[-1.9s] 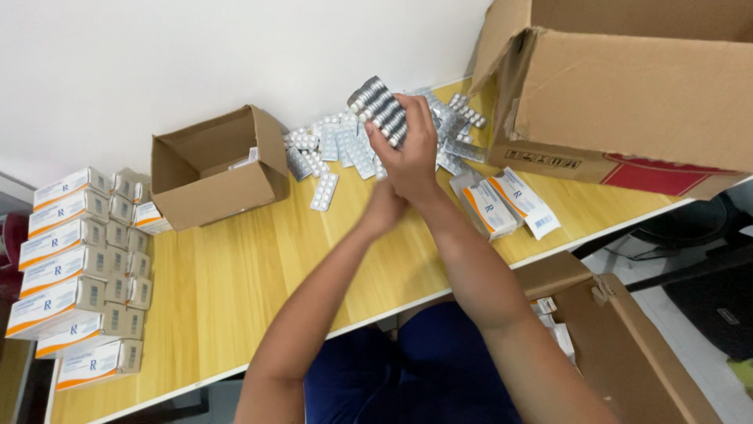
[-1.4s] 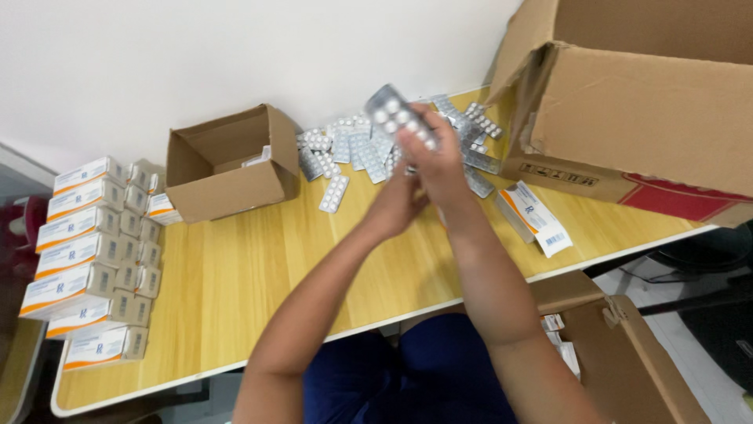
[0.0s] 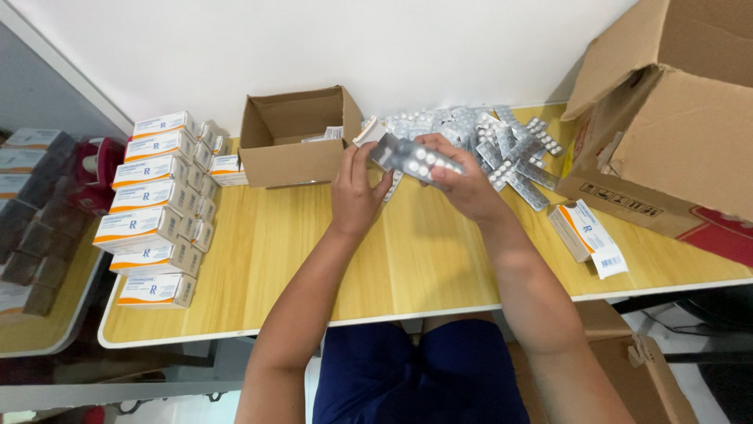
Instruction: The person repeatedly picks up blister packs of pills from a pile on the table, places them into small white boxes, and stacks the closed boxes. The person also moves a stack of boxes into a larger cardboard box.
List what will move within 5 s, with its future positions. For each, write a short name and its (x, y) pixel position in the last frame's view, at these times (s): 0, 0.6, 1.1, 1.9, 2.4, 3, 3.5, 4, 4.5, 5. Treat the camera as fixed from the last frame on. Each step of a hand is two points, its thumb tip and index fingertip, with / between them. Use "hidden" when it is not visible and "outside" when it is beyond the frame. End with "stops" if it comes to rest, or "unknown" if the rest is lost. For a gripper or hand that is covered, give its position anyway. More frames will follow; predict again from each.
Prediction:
stack of silver blister packs: (416, 160) (426, 148) (411, 163) (403, 163) (397, 167) (394, 183) (405, 183) (411, 156) (396, 161) (391, 172)
white and orange medicine box: (372, 141) (393, 174) (375, 161) (357, 139) (346, 138) (346, 143) (367, 146) (405, 162) (396, 173) (391, 168)
left hand: (391, 172)/(373, 143) (409, 188)/(389, 153) (386, 175)/(360, 130) (376, 167)/(374, 153) (371, 165)/(375, 151) (366, 164)/(378, 165) (390, 177)/(395, 169) (403, 185)/(391, 146) (403, 187)/(394, 148) (404, 190)/(397, 156)
right hand: (437, 171)/(414, 156) (430, 154)/(418, 146) (418, 174)/(412, 159) (410, 163)/(406, 163) (404, 170)/(402, 171) (399, 179)/(393, 181) (406, 172)/(407, 174) (449, 159)/(419, 130) (415, 162)/(405, 150) (408, 171)/(406, 155)

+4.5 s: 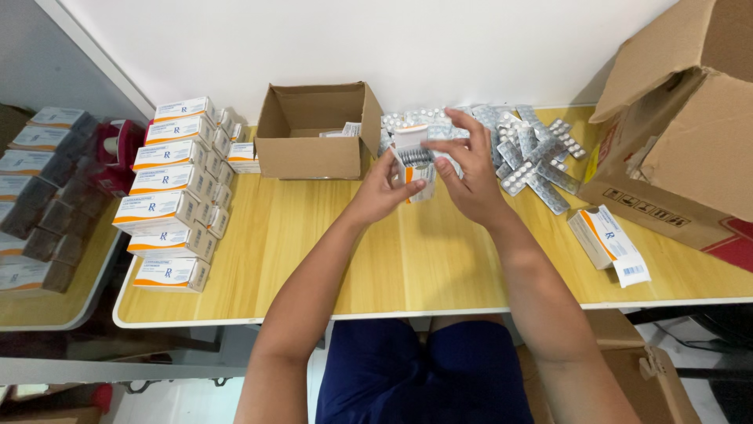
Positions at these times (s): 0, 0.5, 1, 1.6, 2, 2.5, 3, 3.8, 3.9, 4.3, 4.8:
stack of silver blister packs: (415, 157) (410, 167) (415, 173) (414, 174) (412, 176) (413, 176) (415, 178) (411, 156) (415, 160) (430, 173) (437, 171)
white and orange medicine box: (416, 168) (412, 164) (417, 170) (417, 171) (415, 172) (417, 173) (420, 174) (412, 168) (415, 168) (429, 186) (434, 183)
left hand: (422, 183)/(414, 144) (422, 186)/(417, 151) (423, 189)/(421, 153) (427, 191)/(425, 155) (428, 192)/(427, 158) (428, 191)/(427, 157) (426, 194)/(427, 157) (422, 180)/(405, 134) (428, 181)/(415, 143) (438, 202)/(427, 174) (436, 200)/(421, 168)
right hand: (436, 158)/(426, 146) (428, 167)/(427, 151) (430, 170)/(435, 157) (430, 171)/(436, 157) (425, 174)/(437, 160) (423, 177)/(437, 160) (419, 178)/(438, 161) (434, 157)/(442, 141) (460, 141)/(461, 131) (472, 133)/(474, 129) (455, 170)/(457, 151)

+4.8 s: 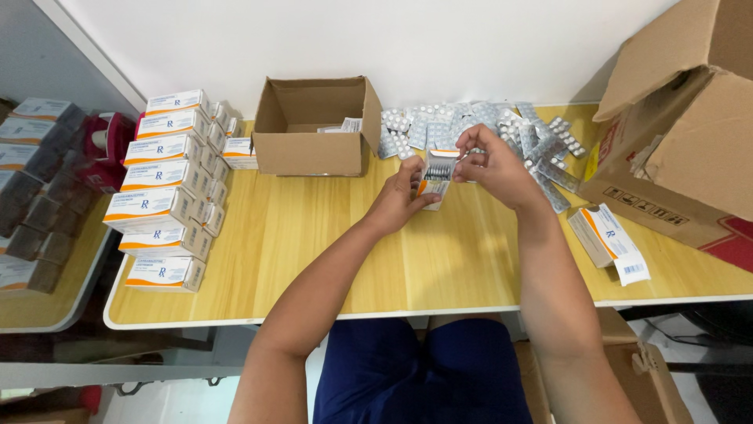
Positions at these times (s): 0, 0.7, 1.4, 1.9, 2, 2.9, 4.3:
white and orange medicine box: (435, 180) (432, 185) (427, 186) (431, 176) (429, 162) (243, 184) (245, 174)
left hand: (437, 197)/(423, 165) (438, 201)/(430, 170) (436, 195)/(416, 162) (440, 189)/(414, 154) (440, 197)/(411, 147) (255, 205)/(250, 182) (455, 188)/(448, 169)
right hand: (458, 168)/(460, 148) (441, 158)/(451, 144) (431, 178)/(417, 163) (430, 178)/(418, 158) (433, 164)/(430, 141) (404, 185)/(400, 163) (516, 153)/(531, 137)

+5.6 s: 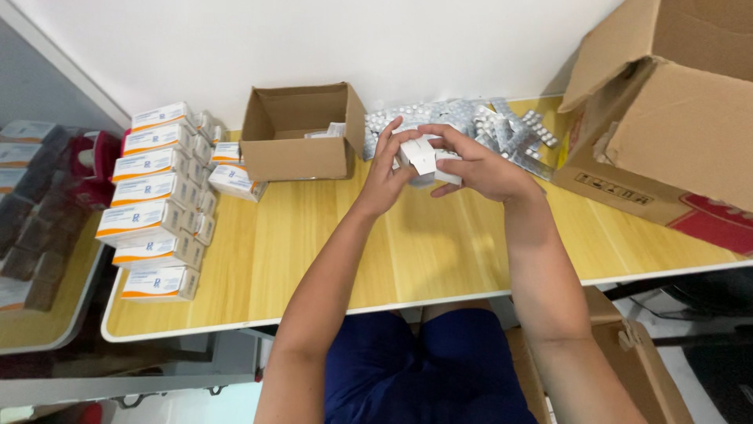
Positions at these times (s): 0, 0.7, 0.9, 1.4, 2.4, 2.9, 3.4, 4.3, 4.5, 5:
white and orange medicine box: (424, 158) (241, 119) (244, 119) (242, 118) (307, 131) (318, 132) (345, 224) (316, 208) stops
folded white paper leaflet: hidden hidden hidden (312, 92) (347, 142) (337, 147) hidden hidden hidden hidden
stack of silver blister packs: hidden hidden hidden hidden hidden hidden hidden (400, 156) (384, 153) (407, 163)
left hand: (417, 171)/(420, 135) (224, 116)/(217, 99) (225, 116)/(218, 100) (235, 111)/(213, 98) (317, 130)/(293, 110) (322, 131)/(304, 111) (349, 221)/(352, 200) (399, 140)/(411, 135) (392, 156)/(395, 141) (428, 161)/(420, 154)
right hand: (440, 163)/(422, 130) (279, 141)/(280, 135) (286, 134)/(290, 136) (315, 63)/(315, 58) (373, 138)/(368, 137) (370, 160)/(340, 156) (421, 134)/(416, 119) (421, 155)/(419, 152) (479, 151)/(487, 137) (417, 149)/(415, 150)

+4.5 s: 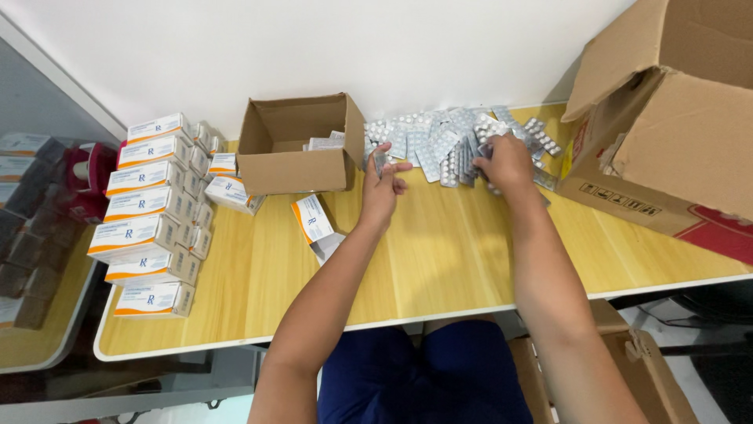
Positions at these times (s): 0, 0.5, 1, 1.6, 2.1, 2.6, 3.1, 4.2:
stack of silver blister packs: (379, 163) (403, 172) (377, 169) (376, 169) (381, 170) (383, 171) (378, 176) (369, 172)
left hand: (387, 165)/(390, 150) (424, 170)/(416, 163) (397, 158)/(387, 157) (387, 165)/(387, 161) (393, 165)/(393, 165) (395, 164)/(397, 164) (380, 158)/(384, 160) (385, 158)/(376, 156)
right hand: (476, 159)/(483, 144) (413, 159)/(410, 160) (422, 157)/(431, 159) (458, 169)/(468, 159) (455, 179)/(469, 170) (454, 174)/(464, 161) (409, 175)/(419, 171) (426, 181)/(433, 171)

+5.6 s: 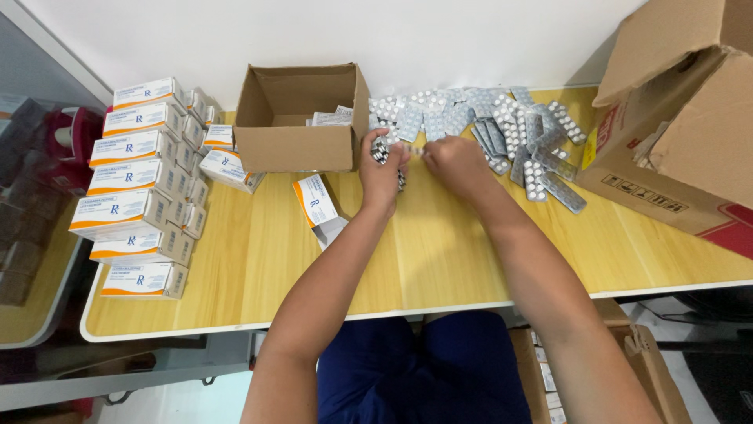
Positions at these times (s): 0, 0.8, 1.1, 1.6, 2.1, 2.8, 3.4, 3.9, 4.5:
stack of silver blister packs: (385, 157) (388, 156) (393, 155) (391, 154) (396, 159) (407, 169) (408, 170) (393, 155) (393, 156)
left hand: (400, 144)/(389, 132) (407, 154)/(389, 133) (411, 146)/(389, 133) (407, 143)/(393, 128) (412, 143)/(398, 132) (421, 148)/(404, 138) (422, 157)/(424, 156) (404, 141)/(399, 139) (404, 143)/(397, 140)
right hand: (422, 155)/(427, 151) (435, 142)/(445, 140) (420, 156)/(426, 159) (490, 147)/(499, 145) (491, 144)/(503, 147) (404, 209)/(400, 134) (404, 211)/(401, 130) (415, 158)/(413, 150) (408, 164)/(409, 149)

